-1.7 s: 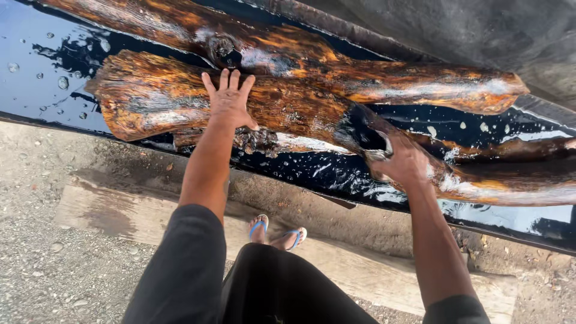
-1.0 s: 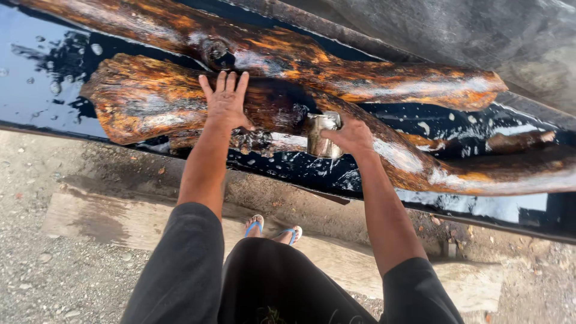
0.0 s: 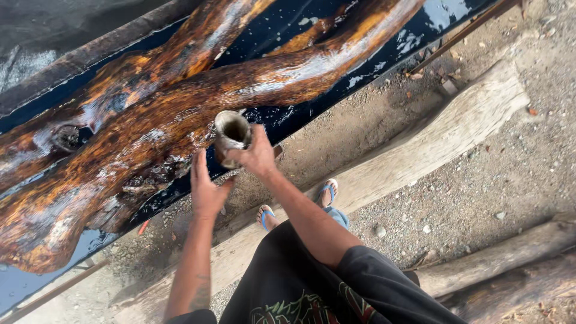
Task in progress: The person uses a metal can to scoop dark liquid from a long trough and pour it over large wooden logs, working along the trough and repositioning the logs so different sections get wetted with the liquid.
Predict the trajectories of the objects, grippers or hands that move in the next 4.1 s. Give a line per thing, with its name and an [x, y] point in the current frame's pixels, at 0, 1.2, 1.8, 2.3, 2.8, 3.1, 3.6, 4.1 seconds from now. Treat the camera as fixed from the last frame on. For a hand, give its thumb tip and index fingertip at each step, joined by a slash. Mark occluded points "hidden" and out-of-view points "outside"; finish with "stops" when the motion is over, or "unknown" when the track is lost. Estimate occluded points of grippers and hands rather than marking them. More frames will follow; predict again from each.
dented metal can: [232, 138] [249, 139] [240, 139] [231, 140] [220, 123] [227, 108] [250, 92] [267, 79]
left hand: [233, 178]/[200, 149] [254, 154]/[240, 131] unknown
right hand: [228, 153]/[247, 129] [488, 137]/[489, 143] [396, 45]/[404, 40] [382, 56]/[388, 48] [374, 54]/[382, 48] stops

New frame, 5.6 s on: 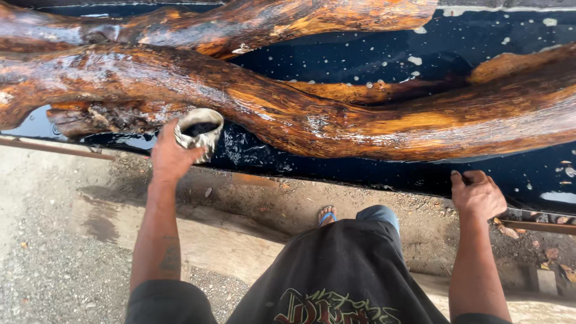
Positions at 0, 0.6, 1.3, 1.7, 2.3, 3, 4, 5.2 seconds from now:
dented metal can: [199, 132] [193, 96] [322, 123] [413, 134] [355, 127] [366, 131] [473, 131] outside
left hand: [204, 149]/[180, 121] [194, 117]/[174, 76] [312, 141]/[320, 101] [403, 146]/[419, 108] [352, 140]/[352, 98] [368, 146]/[356, 106] [475, 158]/[449, 114] [447, 188]/[431, 178]
right hand: [451, 170]/[468, 173] [452, 168]/[466, 174] [454, 174]/[465, 179] [458, 175]/[468, 180] [456, 179]/[468, 182] [414, 167]/[423, 174] [443, 172]/[512, 144] outside

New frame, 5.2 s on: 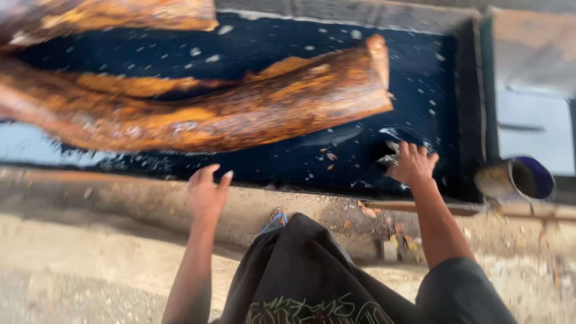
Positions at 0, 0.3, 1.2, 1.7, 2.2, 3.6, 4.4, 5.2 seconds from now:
dented metal can: [392, 155] [378, 150] [421, 92] [396, 89] [366, 94] [420, 117] [406, 86] [314, 106]
left hand: [230, 174]/[217, 166] [256, 167]/[242, 161] [264, 160]/[228, 142] [263, 157]/[228, 141] stops
right hand: [390, 173]/[404, 145] [377, 167]/[391, 140] [416, 96]/[437, 54] [393, 98]/[400, 52] [369, 112]/[380, 67] [419, 127]/[440, 92] [401, 99]/[413, 50] [315, 121]/[311, 79]

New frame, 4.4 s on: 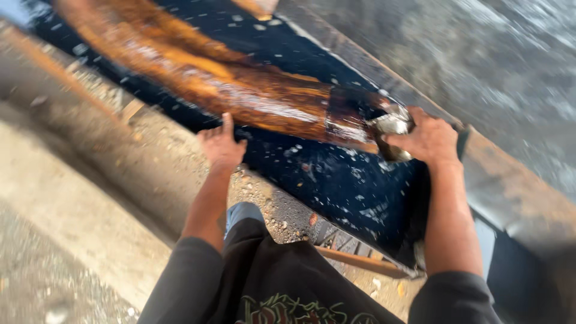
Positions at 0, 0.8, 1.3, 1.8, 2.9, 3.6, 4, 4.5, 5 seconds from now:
dented metal can: [392, 133] [315, 112] [361, 197] [353, 192] [403, 138] [382, 194] [372, 196] [400, 155] [402, 162]
right hand: [386, 140]/[409, 109] [310, 125]/[323, 90] [356, 210]/[372, 186] [348, 204]/[368, 187] [398, 145]/[420, 116] [374, 201]/[397, 185] [365, 204]/[386, 193] [392, 156]/[418, 144] [392, 164]/[419, 154]

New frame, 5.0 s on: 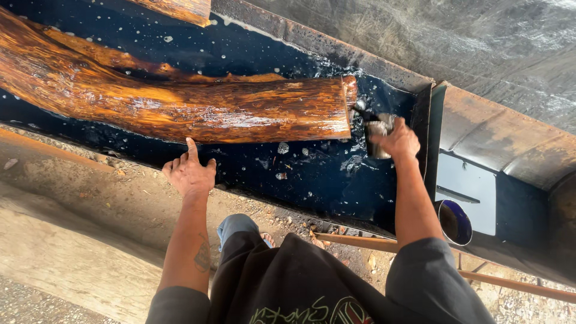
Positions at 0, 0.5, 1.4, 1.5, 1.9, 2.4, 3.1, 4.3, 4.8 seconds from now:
dented metal can: [380, 136] [351, 175] [301, 131] [295, 126] [256, 112] [282, 133] [314, 172] [219, 101] [134, 77]
right hand: [370, 141]/[396, 123] [352, 190]/[358, 166] [297, 131]/[310, 100] [289, 127]/[300, 96] [251, 115]/[255, 81] [281, 149]/[295, 112] [314, 190]/[319, 160] [210, 104]/[215, 68] [125, 80]/[123, 40]

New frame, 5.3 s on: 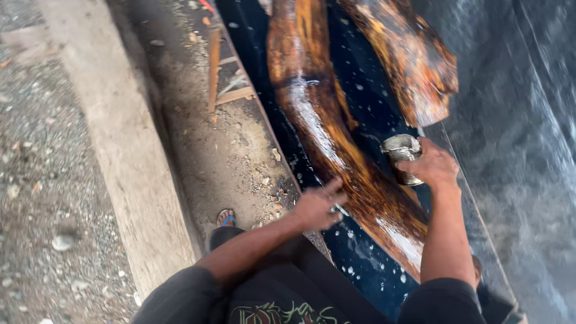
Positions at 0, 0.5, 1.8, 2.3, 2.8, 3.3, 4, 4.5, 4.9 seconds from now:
dented metal can: [403, 159] [421, 173] [467, 116] [474, 89] [478, 102] [459, 143] [397, 157] [397, 134] [355, 98]
left hand: [338, 216]/[343, 194] [266, 95]/[240, 67] [265, 99]/[248, 73] [266, 100]/[251, 73] [266, 101]/[249, 74] [263, 100]/[247, 74] [263, 100]/[246, 73] [267, 97]/[250, 70] [268, 93]/[248, 64]
right hand: [399, 169]/[417, 142] [416, 186]/[436, 171] [464, 122]/[493, 110] [469, 91]/[499, 70] [473, 106]/[503, 84] [453, 145]/[478, 126] [395, 169]/[409, 151] [396, 143]/[417, 125] [358, 102]/[374, 76]

